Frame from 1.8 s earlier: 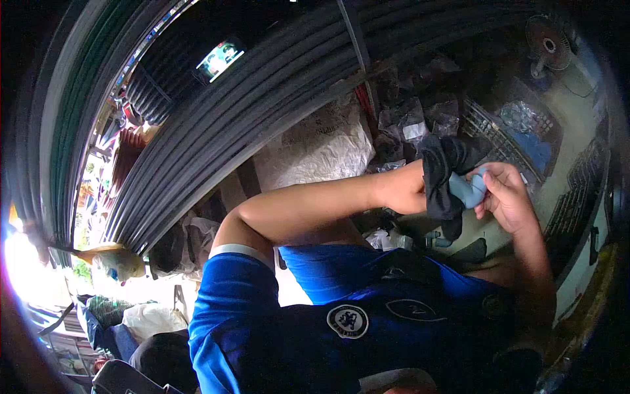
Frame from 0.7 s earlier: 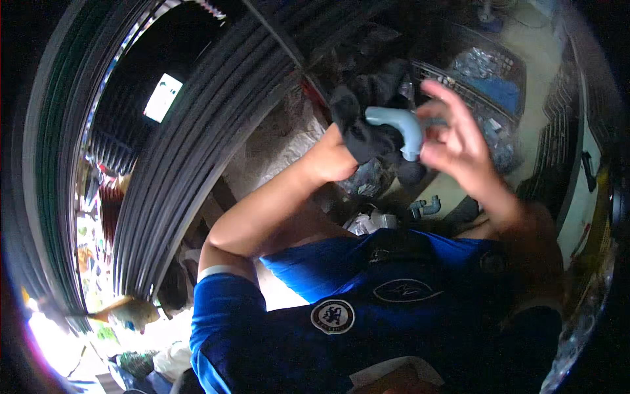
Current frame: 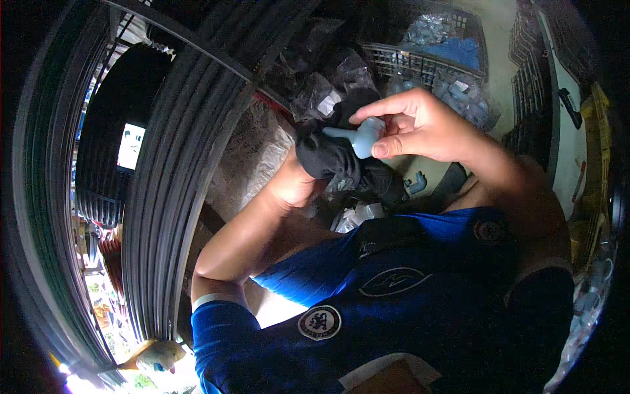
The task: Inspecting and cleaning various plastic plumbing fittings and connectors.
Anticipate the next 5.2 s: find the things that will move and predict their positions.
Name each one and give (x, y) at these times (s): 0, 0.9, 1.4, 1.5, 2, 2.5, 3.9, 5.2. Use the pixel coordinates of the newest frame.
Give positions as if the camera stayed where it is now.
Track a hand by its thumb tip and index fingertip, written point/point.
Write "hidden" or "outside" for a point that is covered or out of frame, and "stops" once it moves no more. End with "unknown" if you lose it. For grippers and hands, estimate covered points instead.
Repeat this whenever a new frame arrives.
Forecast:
black cloth: (340, 158) (342, 137) (363, 162) (372, 167) (355, 129) (351, 135) (351, 160) (316, 192)
blue-grey plastic elbow fitting: (362, 137) (380, 163) (378, 141) (378, 137) (376, 125) (374, 111) hidden (370, 94)
left hand: (345, 150)/(360, 128) (368, 154)/(367, 132) (360, 174)/(363, 157) (367, 163)/(365, 156) (356, 141)/(362, 121) (361, 145)/(362, 126) (365, 173)/(368, 151) (308, 172)/(313, 171)
right hand: (375, 155)/(352, 125) (377, 159)/(372, 120) (388, 158)/(364, 152) (388, 145)/(365, 127) (385, 137)/(383, 117) (381, 124)/(376, 93) (378, 167)/(366, 136) (376, 102)/(375, 87)

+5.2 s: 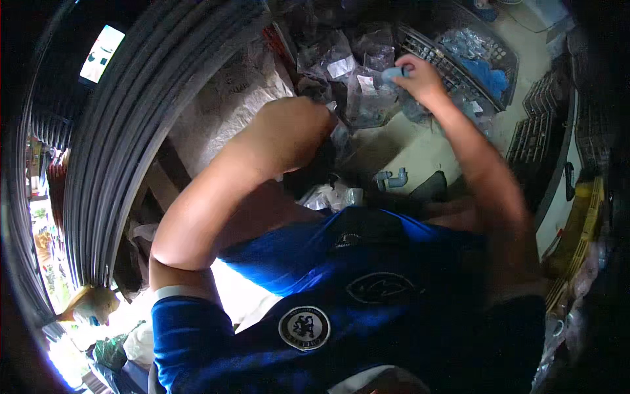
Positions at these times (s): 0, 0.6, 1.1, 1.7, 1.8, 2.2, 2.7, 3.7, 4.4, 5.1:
black cloth: (313, 163) (285, 66) (278, 42) (335, 36) (347, 35) (400, 123) (384, 119) (399, 117) (386, 120) (370, 118)
blue-grey plastic elbow fitting: (398, 180) (396, 181) (390, 175) (420, 93) (446, 67) (425, 139) (423, 146) (454, 128) (425, 135) (424, 88)
left hand: (312, 136)/(317, 136) (265, 59)/(264, 30) (225, 10)/(267, 22) (294, 3)/(326, 8) (317, 3)/(354, 8) (390, 62)/(403, 79) (395, 68)/(386, 77) (398, 67)/(399, 88) (390, 73)/(387, 88) (372, 77)/(374, 80)
right hand: (396, 86)/(400, 71) (394, 176)/(396, 158) (397, 179)/(401, 169) (441, 93)/(440, 63) (452, 81)/(450, 52) (420, 118)/(424, 92) (409, 129)/(414, 104) (426, 124)/(427, 108) (416, 122)/(421, 109) (405, 105)/(399, 82)

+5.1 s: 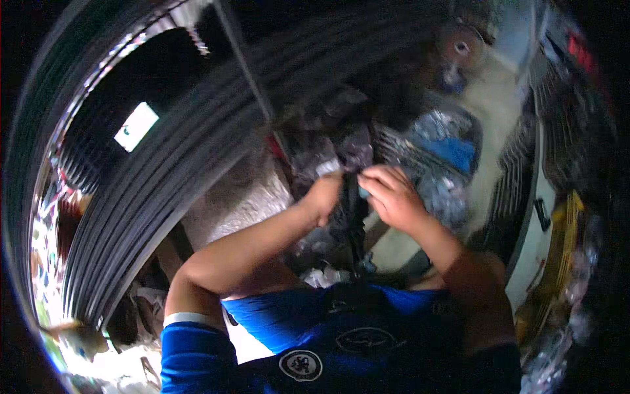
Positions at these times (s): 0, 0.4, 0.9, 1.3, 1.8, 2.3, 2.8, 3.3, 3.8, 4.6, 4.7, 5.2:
black cloth: (348, 212) (359, 186) (318, 160) (373, 185) (367, 198) (374, 216) (377, 219) (380, 213) (359, 217) (234, 132) (242, 134) (251, 131)
blue-grey plastic elbow fitting: (364, 191) (359, 211) (381, 176) (369, 207) (366, 219) hidden hidden hidden (382, 208) (363, 165) (355, 170) hidden
left hand: (347, 179)/(351, 180) (353, 169)/(340, 174) (301, 131)/(328, 138) (364, 202)/(367, 180) (356, 213)/(374, 171) (368, 234)/(374, 218) (368, 234)/(387, 203) (366, 216)/(386, 185) (378, 193)/(377, 190) (231, 122)/(219, 101) (239, 129)/(222, 100) (262, 160)/(245, 92)
right hand: (372, 199)/(365, 181) (360, 197)/(356, 194) (381, 191)/(382, 163) (380, 194)/(373, 174) (366, 211)/(363, 197) (387, 219)/(383, 208) (378, 239)/(381, 231) (387, 225)/(382, 216) (389, 217)/(388, 206) (369, 179)/(378, 175) (361, 179)/(369, 174) (377, 265)/(368, 251)

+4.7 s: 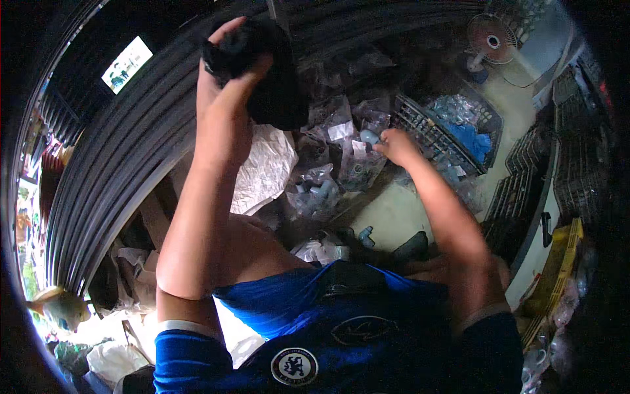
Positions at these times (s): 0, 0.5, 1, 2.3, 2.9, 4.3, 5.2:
black cloth: (264, 71) (279, 69) (317, 116) (394, 190) (395, 175) (394, 166) (403, 169)
blue-grey plastic elbow fitting: (365, 236) (367, 237) (377, 224) hidden hidden (426, 160) hidden
left hand: (264, 63)/(243, 25) (285, 109)/(281, 16) (310, 71)/(280, 34) (402, 181)/(412, 160) (418, 175)/(417, 141) (392, 104)/(396, 113) (408, 205)/(408, 165)
right hand: (375, 148)/(385, 145) (373, 241)/(366, 224) (379, 220)/(379, 210) (409, 189)/(407, 170) (434, 162)/(431, 138) (451, 157)/(451, 138) (408, 191)/(412, 160)

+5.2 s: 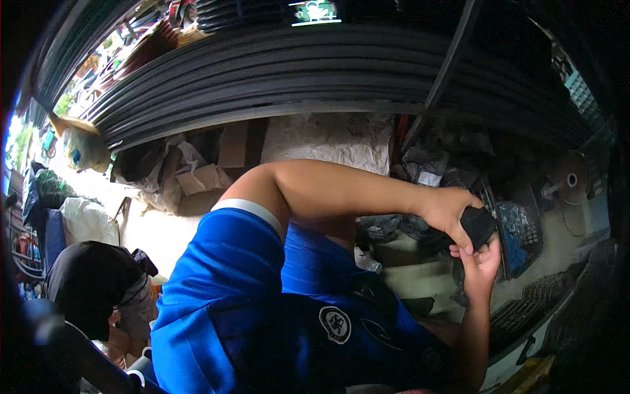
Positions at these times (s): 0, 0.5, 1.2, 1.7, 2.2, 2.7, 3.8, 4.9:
black cloth: (472, 227) (475, 231) (456, 221) (473, 248) (443, 239) (459, 222) (439, 233) (457, 223)
blue-grey plastic elbow fitting: hidden hidden (451, 248) (457, 239) (463, 230) (475, 238) (463, 240) (454, 236)
left hand: (463, 252)/(475, 227) (460, 231)/(485, 211) (472, 247)/(464, 242) (460, 271)/(494, 236) (469, 205)/(470, 226) (466, 221)/(472, 207) (464, 198)/(456, 219) (464, 193)/(468, 215)
right hand: (465, 245)/(477, 226) (466, 245)/(472, 234) (448, 254)/(460, 243) (467, 251)/(472, 232) (476, 243)/(479, 236) (480, 238)/(484, 220) (455, 249)/(471, 234) (454, 244)/(466, 235)

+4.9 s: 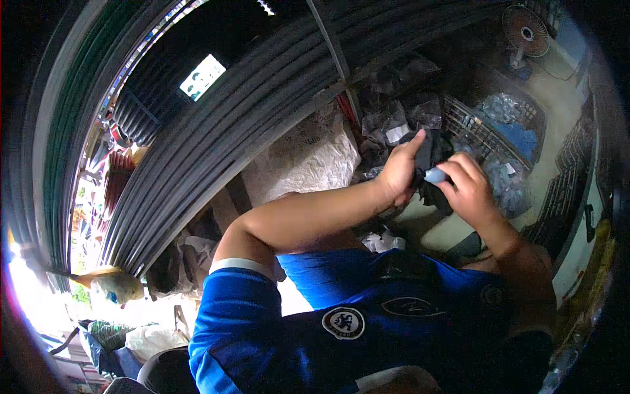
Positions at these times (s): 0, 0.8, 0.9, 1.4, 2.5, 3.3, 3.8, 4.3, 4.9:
black cloth: (433, 160) (435, 141) (434, 143) hidden hidden hidden (365, 120) (403, 119) (448, 196)
blue-grey plastic elbow fitting: (436, 174) (436, 182) (435, 182) (436, 148) hidden hidden hidden hidden hidden
blue-grey plastic threaded fitting: hidden hidden hidden hidden hidden hidden (424, 217) (448, 165) hidden
left hand: (418, 130)/(439, 145) (444, 138)/(440, 141) (444, 139)/(440, 140) (352, 61)/(355, 65) (390, 216)/(386, 201) (349, 145)/(345, 137) (338, 82)/(361, 96) (374, 89)/(404, 97) (451, 167)/(446, 154)
right hand: (441, 181)/(444, 166) (440, 172)/(436, 167) (439, 173)/(436, 164) (436, 155)/(436, 138) (423, 257)/(425, 253) (411, 221)/(415, 222) (432, 223)/(427, 216) (446, 183)/(442, 162) (435, 187)/(435, 169)

